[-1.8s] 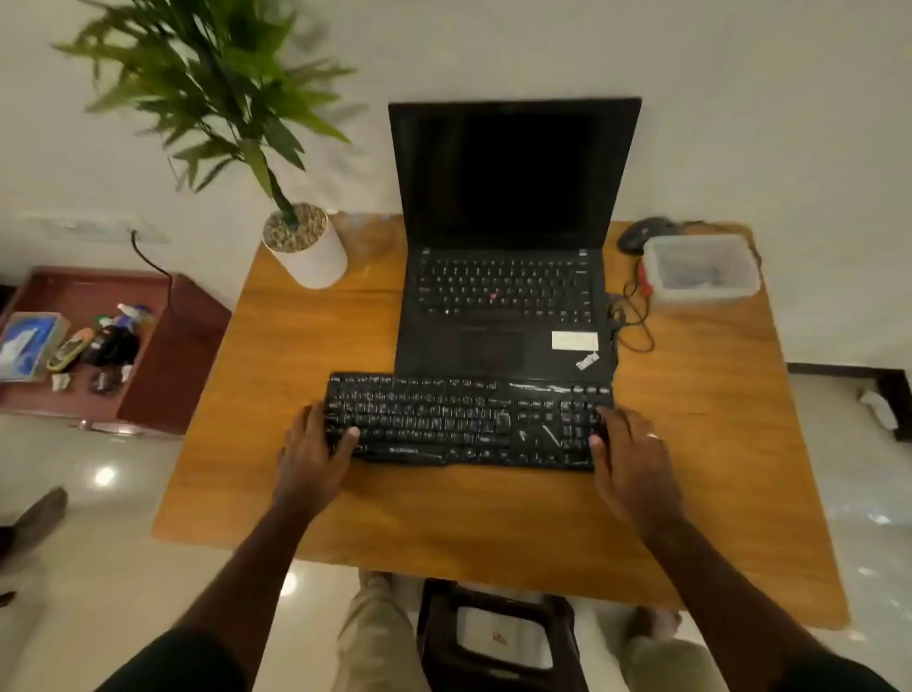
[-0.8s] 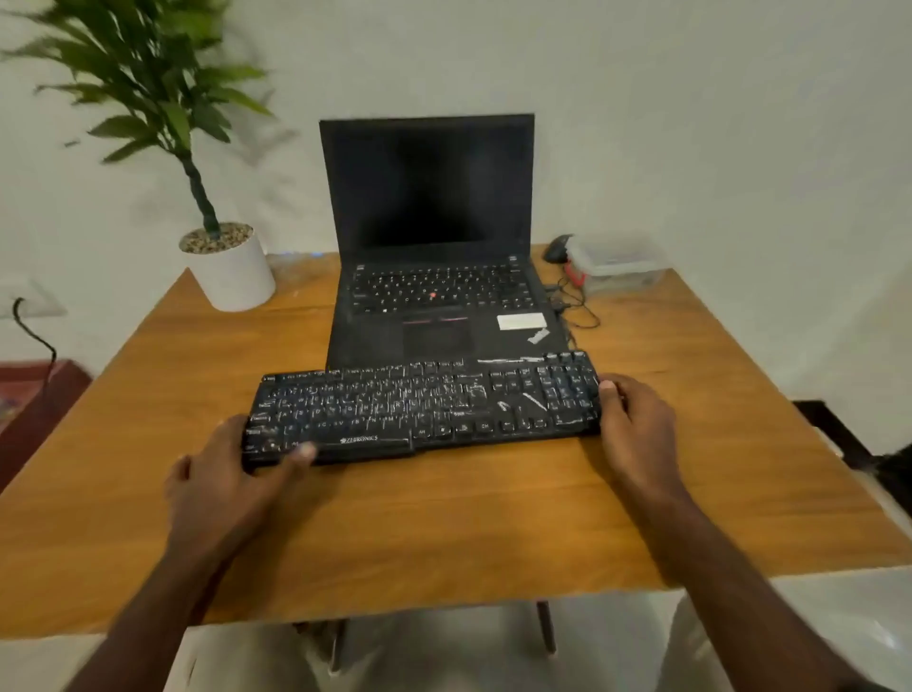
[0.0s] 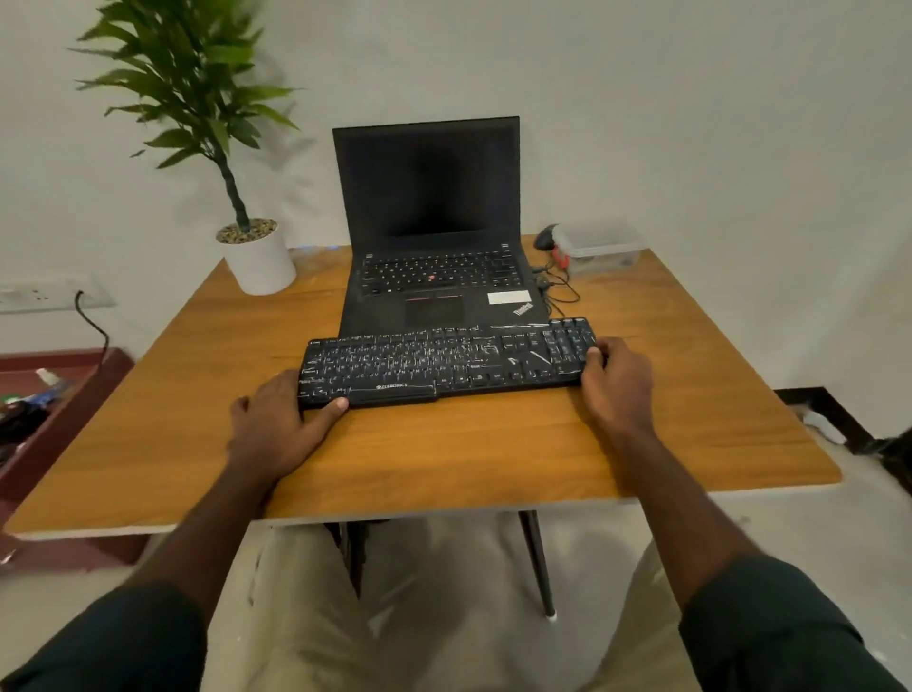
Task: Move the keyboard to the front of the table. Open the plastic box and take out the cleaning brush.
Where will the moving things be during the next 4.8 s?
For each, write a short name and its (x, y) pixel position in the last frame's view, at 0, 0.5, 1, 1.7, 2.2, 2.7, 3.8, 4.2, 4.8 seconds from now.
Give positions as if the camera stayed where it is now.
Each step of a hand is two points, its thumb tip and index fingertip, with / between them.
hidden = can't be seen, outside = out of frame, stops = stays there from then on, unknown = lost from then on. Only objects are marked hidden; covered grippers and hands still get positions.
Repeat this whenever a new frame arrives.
black external keyboard: (449, 362) (449, 362) (449, 362) (449, 362) (457, 362) (451, 416) (432, 438) stops
clear plastic box: (597, 251) (597, 251) (597, 251) (597, 251) (597, 251) (597, 251) (597, 251) (597, 251) (603, 342)
clear plastic box lid: (598, 237) (598, 237) (598, 237) (598, 237) (598, 237) (598, 237) (598, 237) (599, 236) (612, 319)
left hand: (342, 394)/(312, 377) (335, 391)/(307, 373) (365, 372)/(339, 343) (504, 257)/(490, 268) (322, 322)/(295, 349) (288, 366)/(283, 407) (554, 246)/(558, 258) (566, 249)/(573, 257) (552, 323)/(550, 337)
right hand: (595, 344)/(588, 344) (588, 348)/(593, 343) (580, 348)/(592, 334) (598, 282)/(598, 291) (588, 318)/(589, 341) (615, 366)/(619, 396) (651, 241)/(649, 244) (645, 241)/(636, 250) (669, 334)/(672, 345)

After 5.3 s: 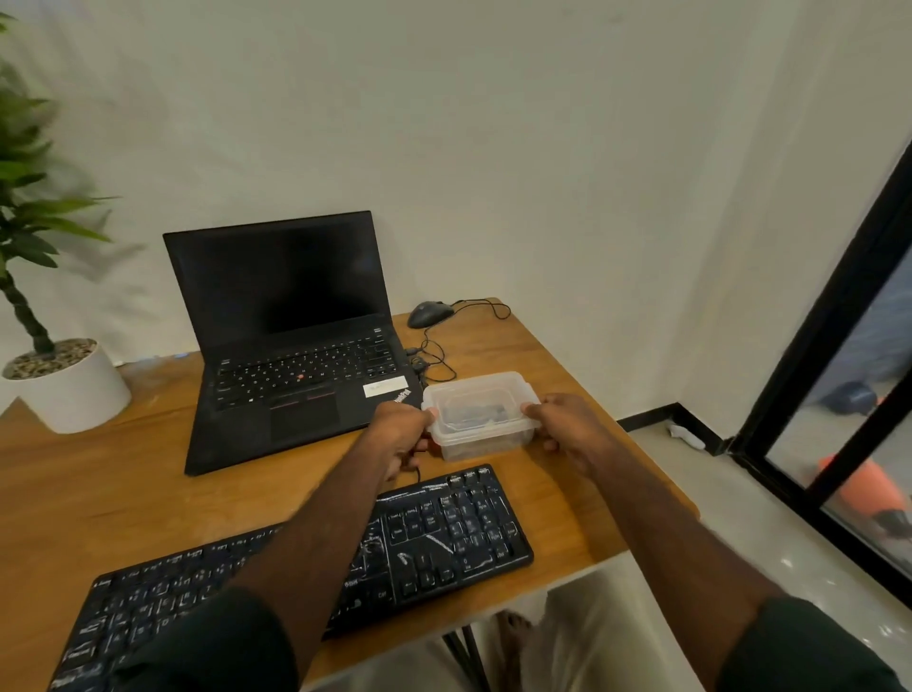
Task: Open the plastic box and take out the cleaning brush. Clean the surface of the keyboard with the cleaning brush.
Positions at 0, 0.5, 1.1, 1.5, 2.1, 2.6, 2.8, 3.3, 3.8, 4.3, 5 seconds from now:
clear plastic box lid: (480, 405) (473, 402) (469, 386) (492, 345) (475, 371) stops
black cleaning brush: hidden hidden (468, 415) (468, 415) (468, 415) (468, 415) (469, 414) (439, 373) (297, 482) (266, 515) (60, 599)
left hand: (427, 420)/(434, 426) (427, 419)/(432, 426) (422, 414)/(436, 425) (411, 416)/(425, 422) (421, 406)/(428, 411) (435, 402)/(429, 395) (436, 403)/(429, 394) (439, 389)/(441, 381) (276, 490)/(293, 470) (240, 530)/(256, 524) (50, 638)/(16, 619)
right hand: (528, 406)/(526, 412) (493, 430)/(489, 407) (494, 402)/(491, 393) (523, 343)/(518, 322) (503, 353)/(488, 349) (474, 418)/(475, 401) (470, 421)/(465, 390) (461, 349)/(442, 361) (379, 500)/(375, 507) (375, 518)/(372, 524) (402, 491)/(412, 493)

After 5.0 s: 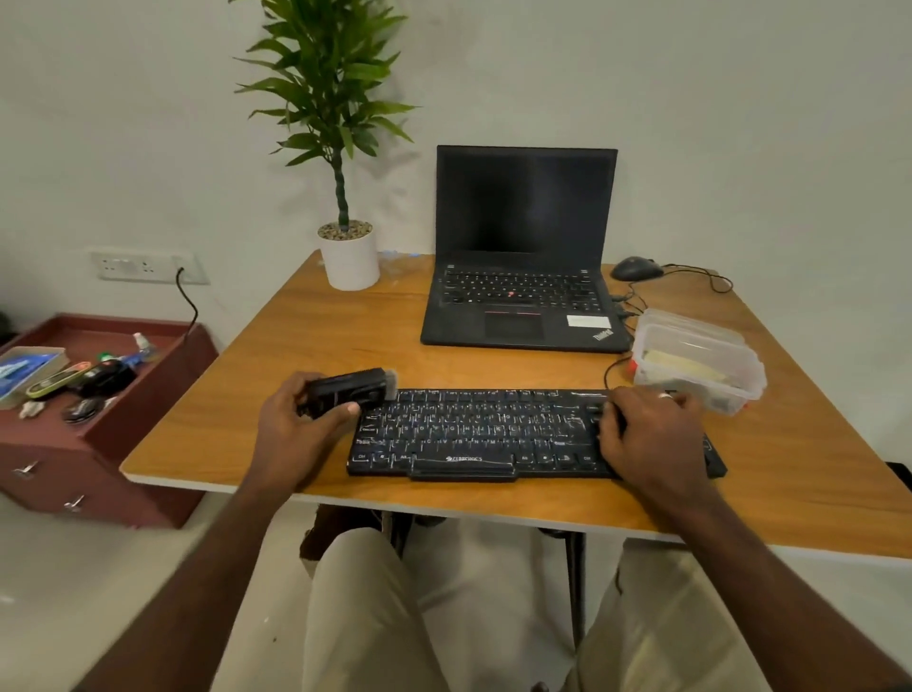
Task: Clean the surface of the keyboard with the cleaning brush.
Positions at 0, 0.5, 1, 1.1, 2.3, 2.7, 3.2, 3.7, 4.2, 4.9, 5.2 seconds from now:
black cleaning brush: (348, 391) (339, 358) (340, 372) (334, 373) (386, 358) (421, 360) (417, 358) (429, 356) (431, 355) (432, 361) (459, 348)
left hand: (355, 407)/(340, 387) (335, 348)/(328, 340) (344, 372)/(334, 356) (337, 362)/(322, 354) (388, 358)/(384, 338) (421, 359)/(422, 334) (424, 357)/(422, 332) (432, 353)/(433, 330) (434, 356)/(431, 334) (439, 355)/(437, 333) (466, 351)/(462, 327)
right hand: (610, 406)/(614, 413) (591, 415)/(595, 418) (531, 430)/(532, 428) (535, 427)/(532, 427) (527, 432)/(528, 427) stops

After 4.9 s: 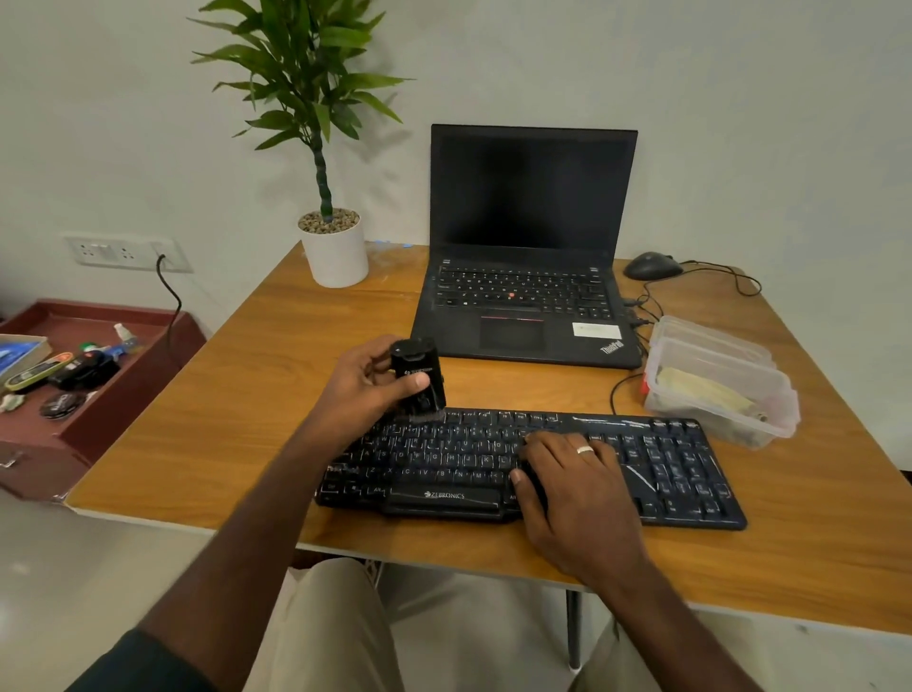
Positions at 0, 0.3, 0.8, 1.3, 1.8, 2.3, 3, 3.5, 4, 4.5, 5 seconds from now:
black cleaning brush: (418, 378) (449, 364) (481, 372) (485, 377) (479, 377) (496, 380) (523, 366) (557, 390) (563, 392) (543, 381) (612, 381)
left hand: (421, 379)/(421, 352) (453, 374)/(450, 346) (488, 379)/(485, 350) (491, 384)/(488, 354) (487, 384)/(483, 353) (501, 386)/(499, 357) (534, 376)/(528, 348) (566, 392)/(568, 364) (573, 393)/(575, 369) (549, 383)/(554, 358) (622, 391)/(627, 358)
right hand: (521, 472)/(524, 462) (521, 472)/(525, 464) (520, 473)/(524, 463) (520, 473)/(524, 463) (523, 471)/(523, 462) (587, 481)/(577, 446) (586, 483)/(577, 448) (586, 483)/(577, 448) (586, 484)/(577, 449) (593, 486)/(584, 453) (628, 488)/(619, 460)

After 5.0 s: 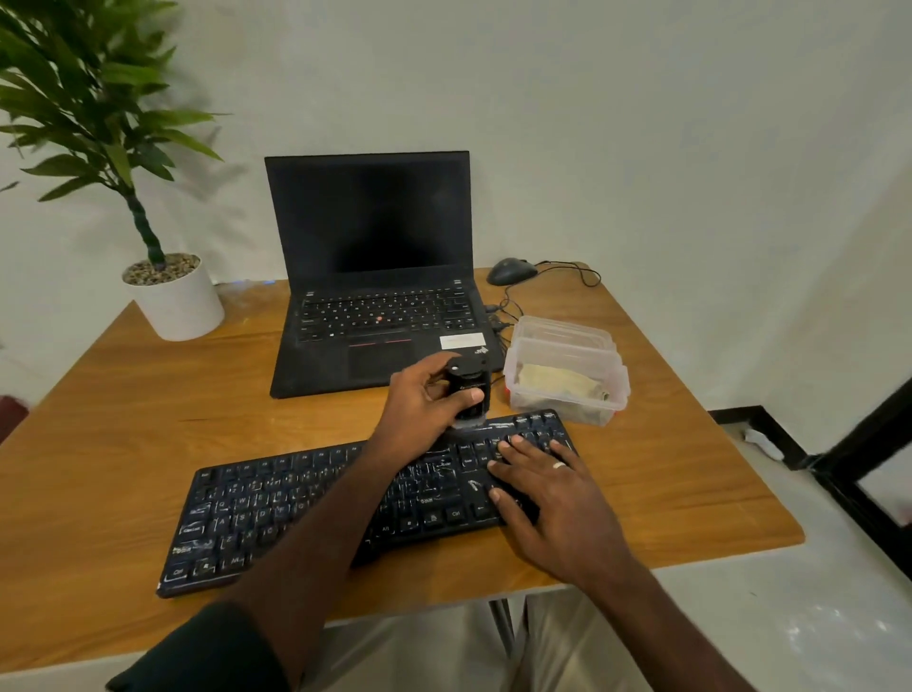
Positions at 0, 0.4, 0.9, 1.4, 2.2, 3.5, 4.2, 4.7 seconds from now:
black cleaning brush: (467, 390) (468, 397) (497, 394) (504, 392) (461, 372) (468, 384) (487, 379) (513, 392)
left hand: (477, 397)/(477, 365) (477, 399)/(476, 372) (506, 400)/(507, 371) (511, 394)/(509, 366) (469, 376)/(463, 348) (480, 387)/(478, 360) (497, 384)/(491, 358) (520, 396)/(515, 365)
right hand: (497, 488)/(490, 462) (498, 490)/(491, 462) (498, 491)/(492, 463) (499, 489)/(492, 464) (498, 490)/(492, 463) (514, 472)/(519, 446) (500, 485)/(502, 454) (499, 484)/(499, 452)

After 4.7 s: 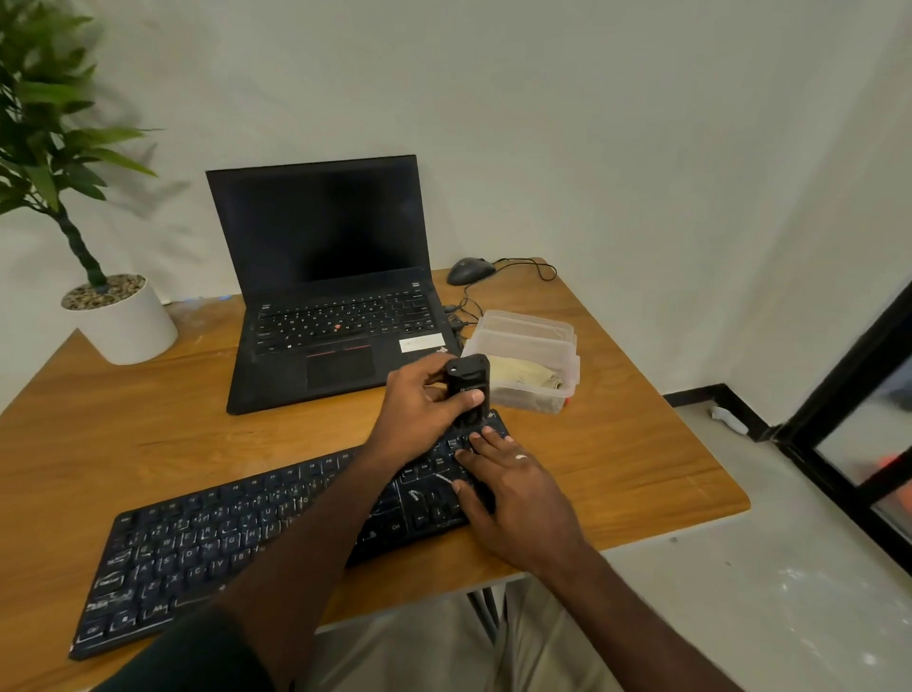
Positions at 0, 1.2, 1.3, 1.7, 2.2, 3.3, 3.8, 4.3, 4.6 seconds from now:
black cleaning brush: (467, 390) (488, 388) (470, 390) (455, 382) (453, 390) (399, 400) (132, 496) (128, 510) (84, 509)
left hand: (474, 393)/(468, 363) (495, 395)/(492, 365) (479, 398)/(474, 366) (461, 387)/(455, 362) (461, 396)/(455, 368) (410, 402)/(405, 375) (132, 497)/(104, 472) (136, 520)/(117, 484) (97, 513)/(72, 480)
right hand: (460, 481)/(459, 450) (459, 480)/(460, 450) (458, 479)/(459, 452) (456, 482)/(458, 452) (458, 481)/(459, 451) (465, 481)/(465, 450) (439, 478)/(432, 458) (401, 500)/(398, 476) (390, 519)/(383, 491)

